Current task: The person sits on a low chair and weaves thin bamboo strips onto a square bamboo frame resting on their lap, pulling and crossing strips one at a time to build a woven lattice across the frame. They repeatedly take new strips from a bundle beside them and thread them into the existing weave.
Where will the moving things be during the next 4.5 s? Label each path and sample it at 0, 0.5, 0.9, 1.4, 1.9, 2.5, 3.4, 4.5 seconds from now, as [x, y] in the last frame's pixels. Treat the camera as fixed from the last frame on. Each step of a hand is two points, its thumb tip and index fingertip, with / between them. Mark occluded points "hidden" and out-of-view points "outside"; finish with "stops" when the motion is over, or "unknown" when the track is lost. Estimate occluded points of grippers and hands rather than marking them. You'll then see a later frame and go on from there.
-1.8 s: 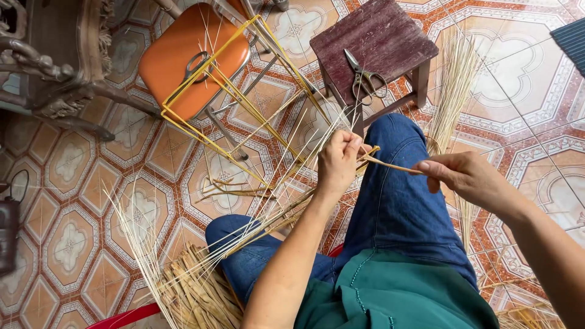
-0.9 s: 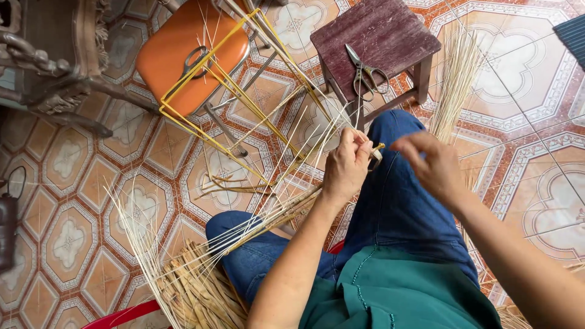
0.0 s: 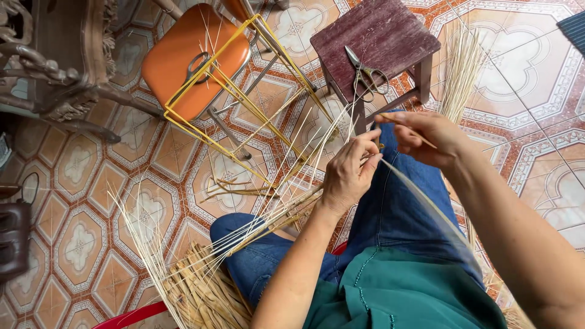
narrow tan wrapping strip: [402, 178] [378, 157] [378, 141] [373, 142] [385, 175] [382, 138] [374, 142] [388, 138]
left hand: [377, 151]/[371, 146] [371, 141]/[360, 139] [368, 142]/[359, 142] [374, 144]/[363, 143] [380, 148]/[363, 145] [377, 147]/[370, 143] [370, 150]/[365, 145] [381, 153]/[377, 134]
right hand: [401, 111]/[382, 120] [386, 163]/[376, 160] [395, 120]/[392, 131] [378, 122]/[374, 125] [383, 169]/[373, 171] [392, 123]/[395, 115] [379, 138]/[379, 136] [419, 131]/[415, 141]

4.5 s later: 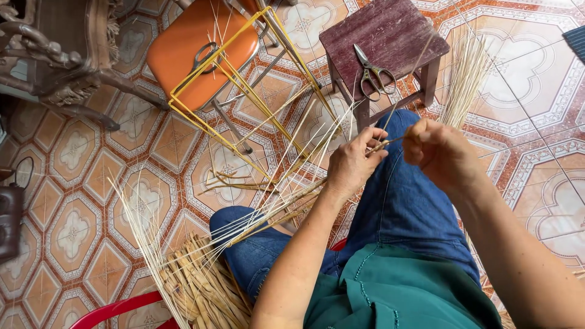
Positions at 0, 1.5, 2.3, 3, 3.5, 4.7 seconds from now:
yellow box frame with thin bamboo strips attached: [303, 192] [339, 198] [335, 204] [348, 201] [349, 200] [338, 174]
narrow tan wrapping strip: [395, 141] hidden [425, 207] hidden hidden hidden
left hand: [386, 155]/[384, 137] [329, 200]/[328, 203] [263, 270]/[245, 293] [327, 187]/[327, 204] [364, 215]/[374, 221] [341, 204]/[340, 209]
right hand: [426, 135]/[421, 145] [379, 189]/[381, 192] [370, 177]/[363, 181] [370, 189]/[370, 190] [358, 226]/[359, 243] [361, 209]/[366, 213]

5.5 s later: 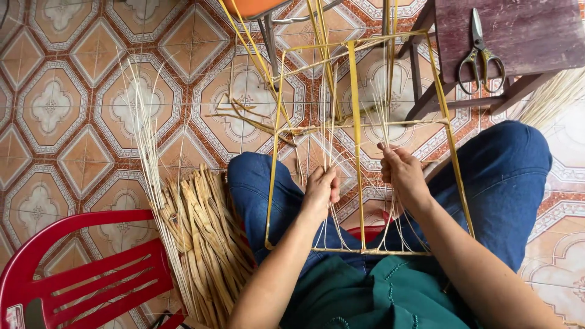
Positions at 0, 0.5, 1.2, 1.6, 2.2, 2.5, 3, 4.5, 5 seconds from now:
yellow box frame with thin bamboo strips attached: [358, 146] [363, 152] [364, 149] [366, 147] [379, 143] [372, 140] [376, 138] [384, 120] [372, 104]
flat dried fiber strip: [252, 123] [252, 123] [252, 123] [252, 123] [252, 123] [252, 123] [252, 123] [252, 123] [232, 113]
left hand: [333, 168]/[337, 174] [319, 163]/[325, 166] [364, 159]/[364, 162] [377, 160]/[388, 164] [388, 165]/[385, 167] [382, 163]/[391, 164] [384, 165]/[392, 166] [270, 136]/[272, 136] [283, 136]/[273, 142]
right hand: [388, 148]/[379, 149] [415, 120]/[409, 118] [355, 113]/[348, 119] [353, 117]/[345, 117] [376, 153]/[367, 160] [370, 148]/[363, 159] [374, 149]/[368, 160] [418, 159]/[406, 166] unknown

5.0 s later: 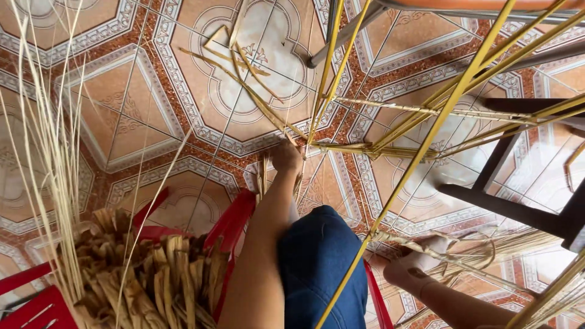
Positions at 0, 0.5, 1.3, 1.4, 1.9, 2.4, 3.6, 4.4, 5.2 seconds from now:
yellow box frame with thin bamboo strips attached: [475, 236] [476, 208] [487, 272] [487, 272] [480, 291] outside outside outside outside
flat dried fiber strip: [256, 99] [279, 109] outside outside outside outside outside hidden hidden
left hand: [302, 146]/[286, 146] [303, 130]/[304, 130] outside outside outside outside outside outside outside

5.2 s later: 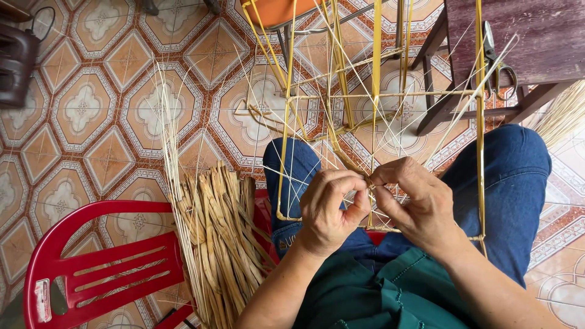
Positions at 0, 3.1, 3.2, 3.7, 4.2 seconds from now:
flat dried fiber strip: [346, 157] [575, 282] [551, 290] [506, 264] [488, 249]
left hand: [366, 182]/[360, 181] [286, 256]/[280, 251] [313, 237]/[291, 222] [361, 175]/[333, 177] [378, 152]/[376, 155]
right hand: [376, 188]/[378, 179] [536, 196]/[537, 178] [503, 201]/[508, 183] [372, 224]/[392, 181] [379, 165]/[382, 160]

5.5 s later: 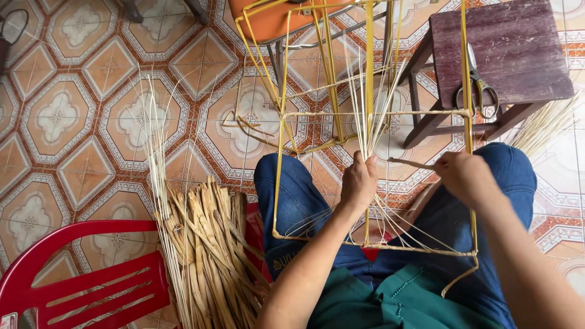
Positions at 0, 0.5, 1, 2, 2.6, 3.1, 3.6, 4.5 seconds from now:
flat dried fiber strip: [420, 165] [399, 167] [398, 180] [395, 174] [417, 160] [394, 184] [385, 186] [365, 200]
left hand: [373, 155]/[368, 158] [374, 166]/[370, 172] [367, 159]/[363, 153] [379, 163]/[384, 161] [387, 156]/[386, 154] [380, 161]/[378, 159] [367, 159]/[372, 153] [367, 169]/[366, 164]
right hand: [432, 166]/[437, 165] [370, 156]/[367, 160] [369, 149]/[373, 163] [370, 139]/[374, 154] [404, 139]/[396, 150] [389, 152]/[386, 148] [371, 151]/[365, 143] [377, 142]/[380, 136]

